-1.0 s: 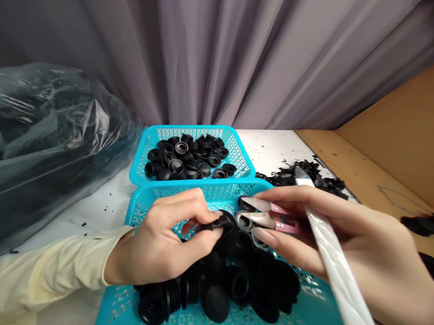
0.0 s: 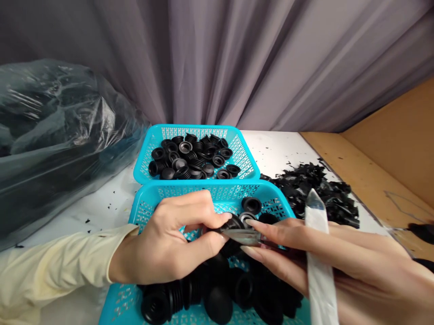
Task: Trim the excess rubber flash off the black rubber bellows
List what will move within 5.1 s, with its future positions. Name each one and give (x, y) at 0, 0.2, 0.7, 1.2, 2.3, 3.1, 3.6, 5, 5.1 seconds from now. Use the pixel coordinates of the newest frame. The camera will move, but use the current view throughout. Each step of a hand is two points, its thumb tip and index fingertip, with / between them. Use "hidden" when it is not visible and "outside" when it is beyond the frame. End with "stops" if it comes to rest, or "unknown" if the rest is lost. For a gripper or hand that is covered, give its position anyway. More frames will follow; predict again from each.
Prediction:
pink-handled metal snips: (259, 238) (259, 238) (257, 237) (259, 239) (257, 238) (257, 239) (257, 238) (290, 228) (294, 227)
long blade wrapped in white tape: (320, 262) (320, 262) (313, 263) (321, 262) (315, 262) (316, 263) (316, 263) (372, 264) (379, 264)

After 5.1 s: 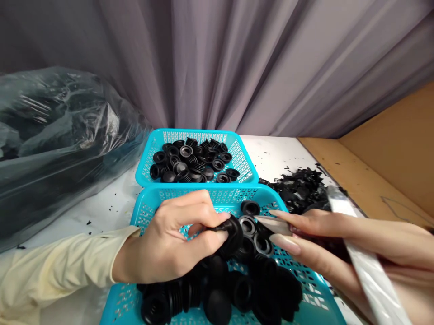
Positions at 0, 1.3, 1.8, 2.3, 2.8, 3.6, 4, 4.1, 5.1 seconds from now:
black rubber bellows: (230, 235) (242, 238) (239, 243) (225, 224) (229, 221) (233, 225) (239, 231) (238, 231) (238, 235)
pink-handled metal snips: (290, 228) (288, 216) (279, 217) (266, 269) (270, 256) (274, 239) (282, 221) (282, 219) (286, 220)
long blade wrapped in white tape: (365, 262) (371, 245) (368, 245) (292, 270) (304, 273) (322, 276) (358, 274) (363, 276) (368, 268)
left hand: (222, 226)/(229, 242) (246, 250)/(242, 230) (231, 237)/(233, 229) (222, 203)/(232, 233) (224, 199)/(223, 256) (231, 237)/(235, 215) (231, 239)/(238, 216) (232, 239)/(237, 216) (228, 240)/(235, 219)
right hand: (273, 233)/(271, 224) (259, 227)/(284, 243) (249, 231)/(272, 241) (261, 240)/(241, 237) unknown

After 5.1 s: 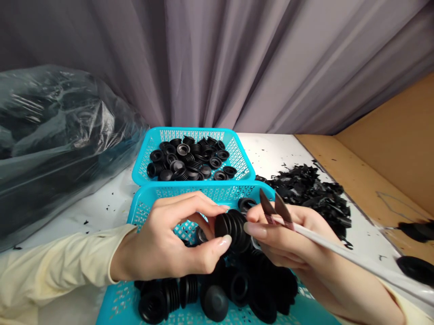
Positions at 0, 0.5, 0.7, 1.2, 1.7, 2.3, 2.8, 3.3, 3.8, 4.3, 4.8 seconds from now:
black rubber bellows: (232, 231) (230, 231) (229, 232) (229, 227) (230, 231) (223, 230) (224, 227) (216, 216) (202, 214) (193, 220) (229, 209)
pink-handled metal snips: (279, 215) (276, 215) (275, 216) (276, 219) (287, 226) (268, 227) (283, 205) (278, 197) (276, 201) (272, 202) (268, 195)
long blade wrapped in white tape: (356, 260) (355, 262) (352, 260) (351, 270) (353, 270) (314, 248) (346, 247) (355, 250) (343, 247) (336, 247) (338, 248)
left hand: (223, 236)/(229, 215) (217, 231)/(224, 223) (217, 229)/(222, 224) (225, 237)/(228, 217) (226, 236)/(226, 224) (216, 225)/(216, 231) (221, 224)/(224, 215) (209, 197)/(229, 213) (205, 191)/(221, 226) (209, 188)/(204, 237) (229, 201)/(228, 198)
right hand: (245, 222)/(253, 234) (240, 222)/(254, 232) (238, 223)/(250, 232) (235, 226)/(247, 232) (236, 230)/(253, 238) (246, 242)/(252, 218) (260, 211)/(268, 206) (264, 202)/(265, 201) (259, 209)/(266, 211) (257, 209)/(261, 211) (258, 198)/(251, 199)

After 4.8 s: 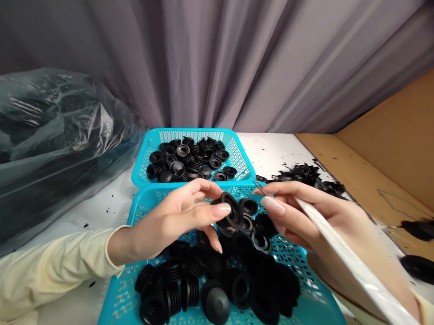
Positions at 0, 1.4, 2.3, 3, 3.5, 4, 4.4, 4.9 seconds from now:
black rubber bellows: (229, 211) (225, 215) (224, 217) (224, 217) (223, 217) (223, 218) (222, 219) (219, 222)
pink-handled metal snips: (269, 197) (260, 213) (261, 216) (258, 216) (256, 216) (254, 216) (253, 217) (250, 220)
long blade wrapped in white tape: (341, 251) (319, 257) (313, 257) (304, 258) (302, 257) (300, 258) (299, 257) (294, 259)
left hand: (229, 204)/(228, 200) (241, 242)/(231, 207) (239, 242)/(231, 206) (239, 242)/(234, 208) (240, 240)/(234, 210) (237, 241)/(237, 213) (233, 244)/(239, 217) (228, 244)/(237, 219)
right hand: (258, 200)/(252, 200) (249, 221)/(259, 231) (251, 225)/(261, 227) (250, 218)/(252, 218) (252, 221)/(256, 222) (251, 219)/(255, 218) (252, 221)/(254, 220) (251, 224)/(253, 222)

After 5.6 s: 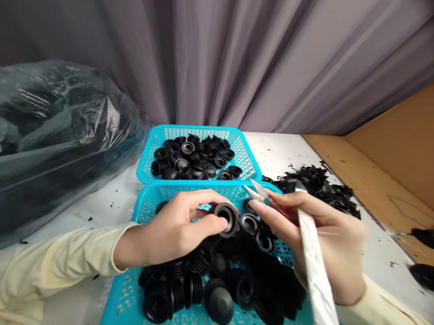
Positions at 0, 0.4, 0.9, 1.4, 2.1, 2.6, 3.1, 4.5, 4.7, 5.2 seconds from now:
black rubber bellows: (224, 220) (216, 220) (209, 215) (224, 222) (222, 225) (234, 222) (243, 220) (211, 222) stops
pink-handled metal snips: (271, 200) (269, 200) (277, 204) (275, 224) (268, 227) (269, 214) (277, 211) (247, 234) stops
long blade wrapped in white tape: (313, 260) (306, 260) (305, 260) (301, 260) (297, 261) (307, 263) (314, 268) (290, 263) (288, 264) (286, 264)
left hand: (233, 219)/(243, 219) (221, 212)/(243, 219) (220, 210)/(241, 220) (232, 218)/(247, 216) (216, 215)/(231, 202) (231, 210)/(246, 214) (241, 223)/(240, 204) (219, 223)/(218, 222) (219, 223)/(218, 224) (217, 224)/(217, 227)
right hand: (255, 205)/(265, 210) (248, 203)/(257, 204) (249, 206)/(255, 213) (244, 226)/(238, 219) (239, 226)/(247, 239) (243, 216)/(248, 227) (246, 211)/(249, 215) (238, 240)/(242, 235) (243, 241)/(243, 235) (243, 239)/(244, 239)

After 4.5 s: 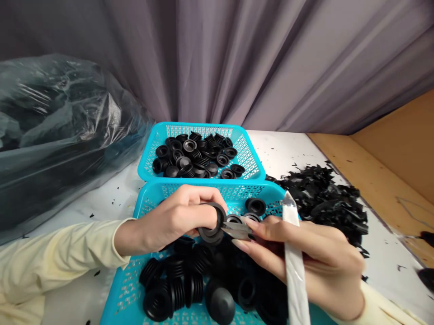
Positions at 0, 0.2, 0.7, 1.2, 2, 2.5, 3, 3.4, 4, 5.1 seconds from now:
black rubber bellows: (212, 220) (213, 220) (213, 221) (213, 220) (214, 211) (197, 172) (186, 145) stops
pink-handled metal snips: (250, 234) (249, 234) (247, 235) (247, 234) (256, 233) (266, 216) (268, 213) (280, 222) (279, 262) (281, 252)
long blade wrapped in white tape: (295, 265) (293, 266) (291, 266) (288, 265) (301, 267) (305, 268) (306, 268) (292, 261) (296, 265) (296, 263)
black rubber bellows: (211, 236) (211, 236) (211, 236) (211, 236) (211, 236) (211, 236) (210, 237) (227, 206) (241, 216) (235, 231)
left hand: (222, 222)/(220, 221) (221, 222)/(220, 223) (220, 223)/(219, 226) (220, 223)/(219, 226) (222, 208)/(224, 213) (193, 161)/(166, 190) (209, 235)/(213, 237) (217, 205)/(222, 197) (240, 229)/(224, 205) (243, 251)/(228, 235)
right hand: (240, 239)/(245, 235) (245, 241)/(246, 235) (245, 239)/(247, 239) (244, 235)/(244, 233) (249, 234)/(254, 231) (255, 219)/(266, 222) (256, 217)/(269, 222) (249, 223)/(273, 225) (264, 238)/(290, 262) (255, 226)/(283, 254)

